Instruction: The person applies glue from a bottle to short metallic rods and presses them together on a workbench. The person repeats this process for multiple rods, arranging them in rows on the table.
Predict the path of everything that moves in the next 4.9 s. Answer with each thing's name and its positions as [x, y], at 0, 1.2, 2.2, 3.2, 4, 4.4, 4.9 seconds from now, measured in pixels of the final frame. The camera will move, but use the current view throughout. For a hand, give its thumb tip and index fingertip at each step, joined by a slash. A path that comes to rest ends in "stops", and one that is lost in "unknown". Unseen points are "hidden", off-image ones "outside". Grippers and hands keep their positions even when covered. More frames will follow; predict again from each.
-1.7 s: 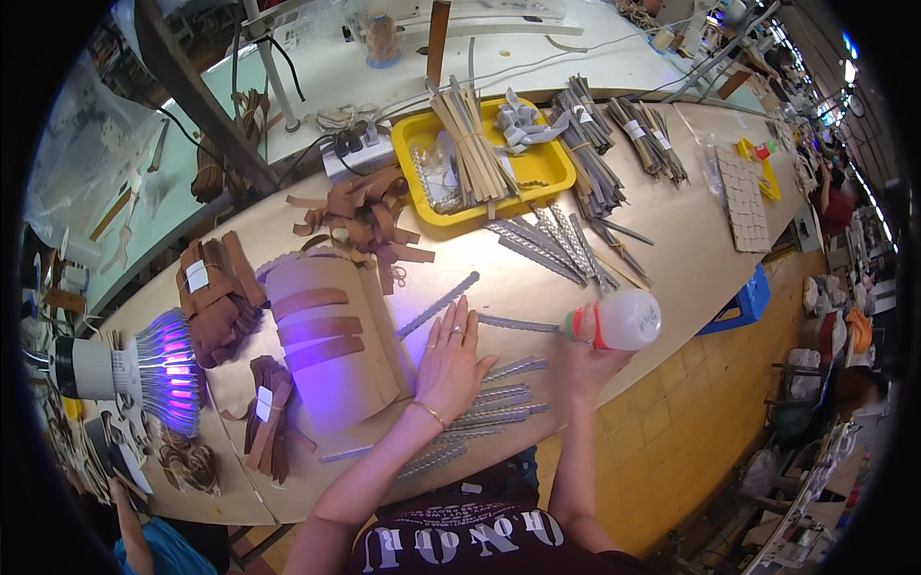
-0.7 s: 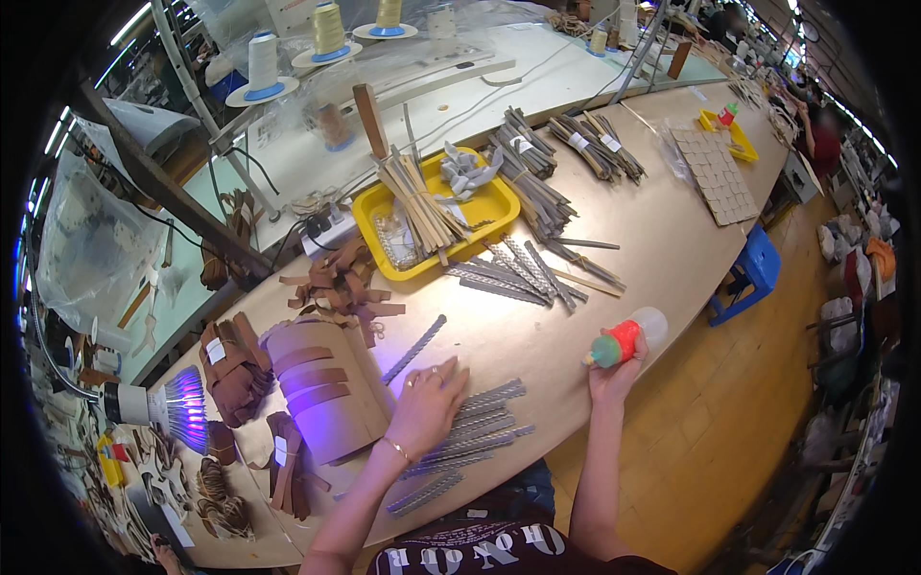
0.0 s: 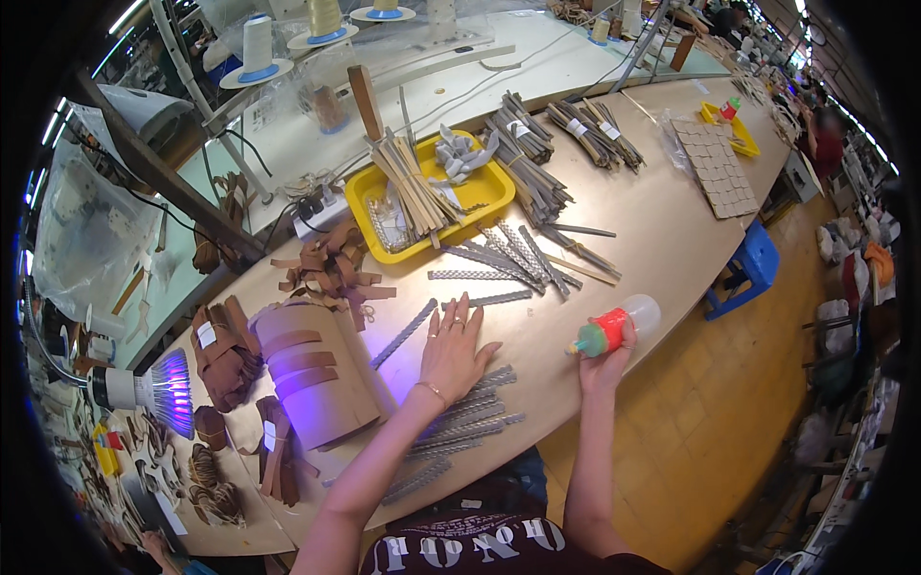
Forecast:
glue bottle with red label and green cap: [616, 328] [536, 329] [561, 326] [622, 323] stops
silver-grey braided strip: [488, 300] [473, 348] [473, 348] [481, 374] stops
silver-grey braided strip: [404, 333] [404, 333] [404, 333] [404, 333] [409, 346] [428, 363] [428, 363]
silver-grey braided strip: [472, 275] [472, 275] [472, 275] [472, 275] [498, 313] [489, 289] [476, 320]
left hand: [497, 348]/[477, 308] [464, 396]/[439, 352] unknown
right hand: [629, 321]/[614, 313] [501, 324]/[513, 321] [523, 322]/[550, 313] [636, 317]/[617, 309] [634, 316]/[618, 306] [638, 315]/[622, 304] [623, 311]/[617, 301]

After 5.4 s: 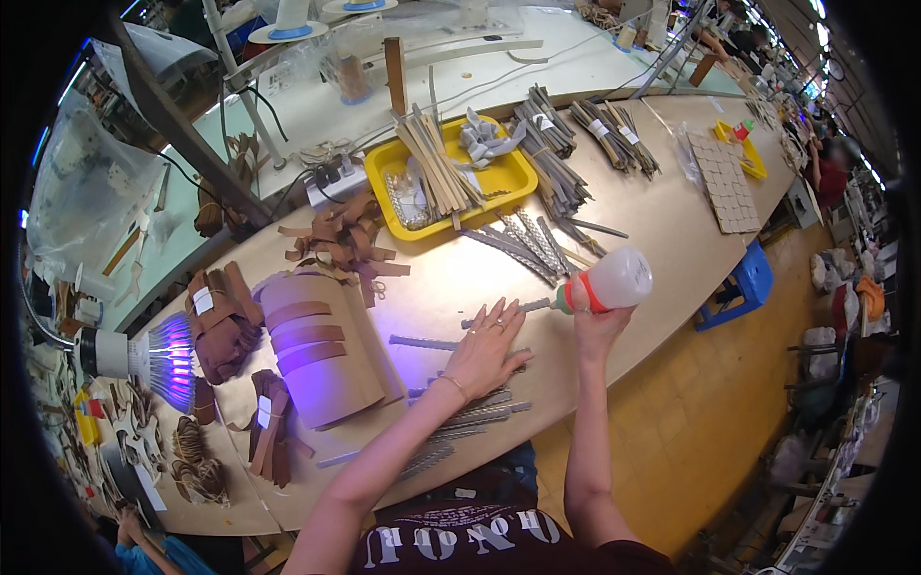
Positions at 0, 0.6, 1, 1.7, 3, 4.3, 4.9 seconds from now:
glue bottle with red label and green cap: [604, 285] [595, 285] [538, 298] [575, 288] [634, 307] [632, 290] [639, 281]
silver-grey braided strip: [507, 313] [510, 366] stops
silver-grey braided strip: hidden hidden hidden [504, 250] [504, 248] [488, 322] [488, 322]
left hand: [531, 356]/[519, 313] [482, 369]/[459, 325] [482, 369]/[460, 327] [485, 363]/[462, 327] [501, 283]/[508, 264] [344, 354]/[344, 326] [337, 397]/[324, 367]
right hand: [575, 278]/[615, 266] [565, 277]/[602, 267] [501, 300]/[528, 288] [541, 281]/[576, 277] [649, 303]/[632, 293] [652, 285]/[634, 273] [656, 274]/[639, 265]

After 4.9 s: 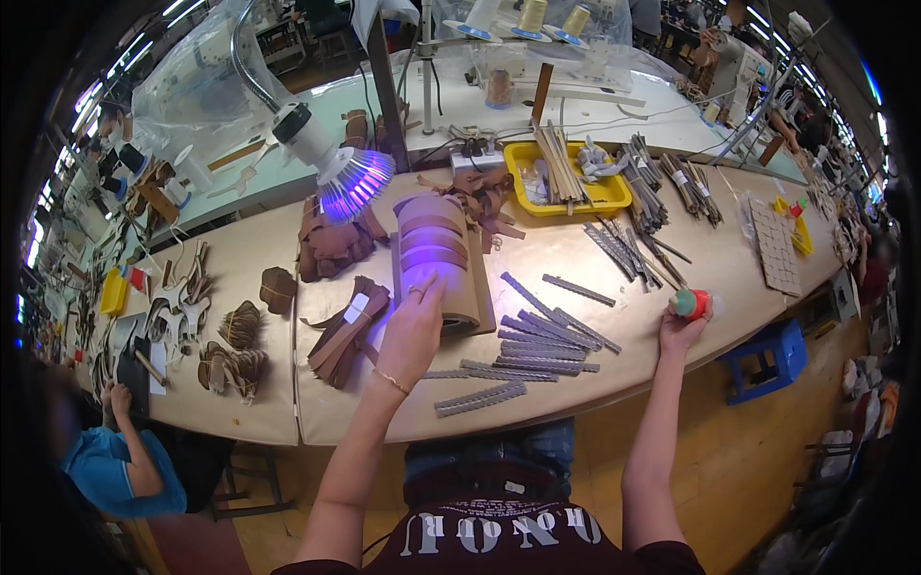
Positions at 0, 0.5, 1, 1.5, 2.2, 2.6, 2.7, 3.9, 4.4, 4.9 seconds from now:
glue bottle with red label and green cap: [695, 305] [694, 306] [691, 325] [661, 316] [654, 310] [652, 309] [652, 309] [585, 270] [627, 286] [651, 304]
left hand: [440, 308]/[441, 276] [489, 333]/[482, 295] [585, 340]/[582, 296] [593, 353]/[593, 314] [555, 327]/[544, 291] unknown
right hand: [710, 299]/[696, 291] [710, 301]/[697, 296] [706, 323]/[691, 314] [637, 306]/[658, 305] [629, 297]/[641, 301] [629, 295]/[638, 300] [628, 294]/[637, 299] [557, 262]/[568, 262] [603, 275]/[611, 278] [630, 291]/[637, 296]

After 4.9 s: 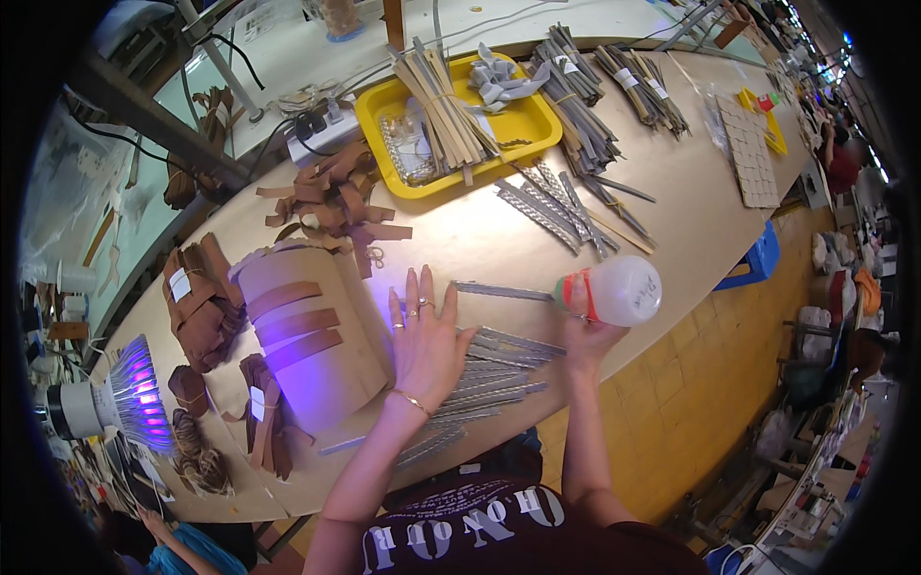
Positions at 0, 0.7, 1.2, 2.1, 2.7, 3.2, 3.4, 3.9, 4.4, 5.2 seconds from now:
glue bottle with red label and green cap: [607, 292] [646, 284] [640, 282] [629, 282] [628, 268] [626, 284] [625, 284] [647, 290] [640, 280] [640, 280]
silver-grey braided strip: [505, 292] [506, 296] [504, 338] [504, 338] [504, 338] [504, 338] [504, 338] [504, 338] [504, 338] hidden
silver-grey braided strip: [538, 223] [538, 223] [538, 221] [503, 284] [504, 284] [504, 284] [504, 284] [505, 285] [502, 286] [497, 281]
left hand: [470, 328]/[451, 286] [514, 323]/[507, 292] [540, 245]/[540, 230] [516, 339]/[498, 284] [521, 338]/[501, 284] [530, 337]/[510, 284] [530, 336]/[510, 285] [533, 343]/[512, 290] [523, 352]/[508, 292] [513, 341]/[504, 287]
right hand: [575, 279]/[587, 277] [663, 279]/[642, 261] [658, 279]/[635, 261] [612, 272]/[633, 265] [609, 258]/[640, 255] [605, 293]/[644, 278] [603, 287]/[651, 267] [655, 285]/[676, 281] [559, 290]/[566, 284] [548, 319]/[553, 311]

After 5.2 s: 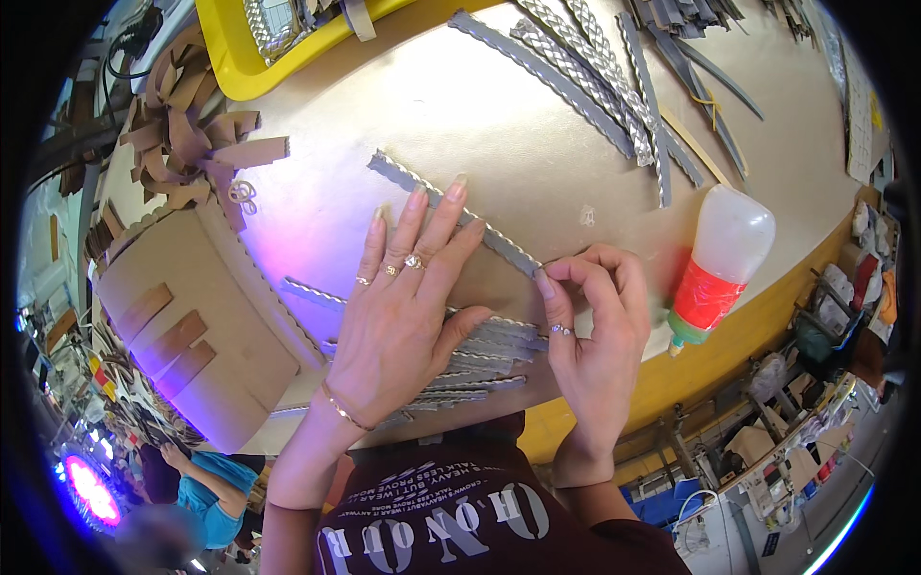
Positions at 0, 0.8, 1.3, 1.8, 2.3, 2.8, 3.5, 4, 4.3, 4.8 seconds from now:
silver-grey braided strip: [458, 214] [461, 211] [470, 202] [493, 165] [433, 219] [431, 213] [428, 212] [433, 212] [429, 212] [425, 212]
left hand: [481, 314]/[471, 224] [486, 316]/[472, 223] [512, 319]/[479, 217] [467, 242]/[469, 187] [415, 271]/[428, 209] [474, 325]/[458, 223] [481, 325]/[433, 209] [486, 321]/[437, 203] [481, 321]/[444, 208] [487, 321]/[471, 215]
right hand: [546, 283]/[557, 271] [547, 282]/[561, 265] [531, 284]/[546, 271] [544, 268]/[555, 230] [552, 261]/[575, 245] [530, 254]/[556, 235] [478, 264]/[497, 253] [535, 245]/[542, 245] [529, 246]/[540, 247] [526, 246]/[537, 247]

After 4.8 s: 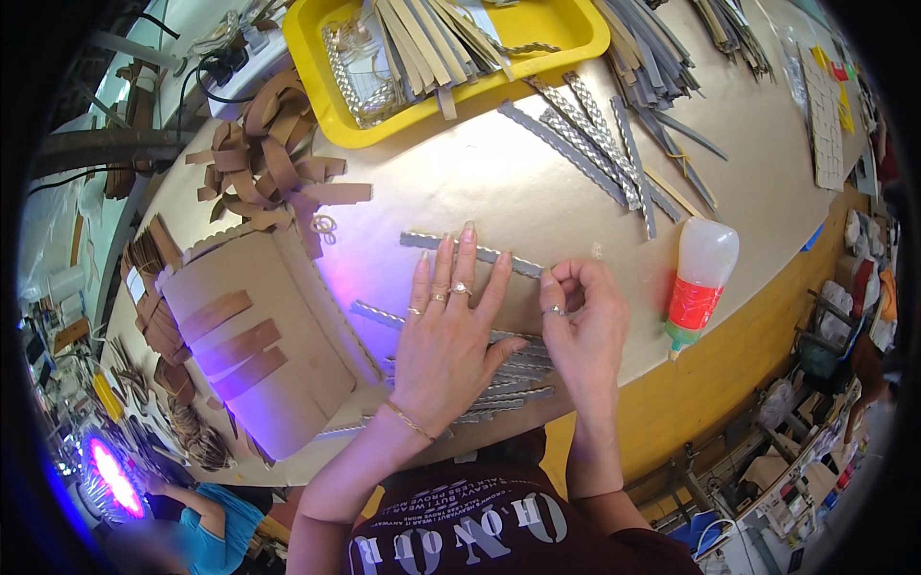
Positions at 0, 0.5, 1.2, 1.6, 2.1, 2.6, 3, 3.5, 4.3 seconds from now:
glue bottle with red label and green cap: [699, 282] [699, 282] [699, 282] [699, 282] [699, 282] [723, 276] [689, 269] [665, 261] [627, 263]
silver-grey braided strip: [472, 253] [473, 252] [474, 253] [473, 254] [485, 259] [493, 266] [511, 279] [495, 276] [495, 276]
left hand: [520, 340]/[509, 254] [524, 346]/[531, 266] [524, 337]/[529, 264] [460, 277]/[422, 206] [471, 281]/[447, 216] [541, 315]/[512, 246] [523, 335]/[469, 263] [508, 337]/[457, 268] [507, 338]/[459, 265]
right hand: [550, 278]/[558, 279] [550, 280]/[558, 280] [560, 315]/[546, 271] [562, 308]/[551, 268] [643, 294]/[694, 260] [676, 289]/[696, 258] [628, 256]/[679, 227] [621, 241]/[640, 235] [566, 246]/[598, 230]

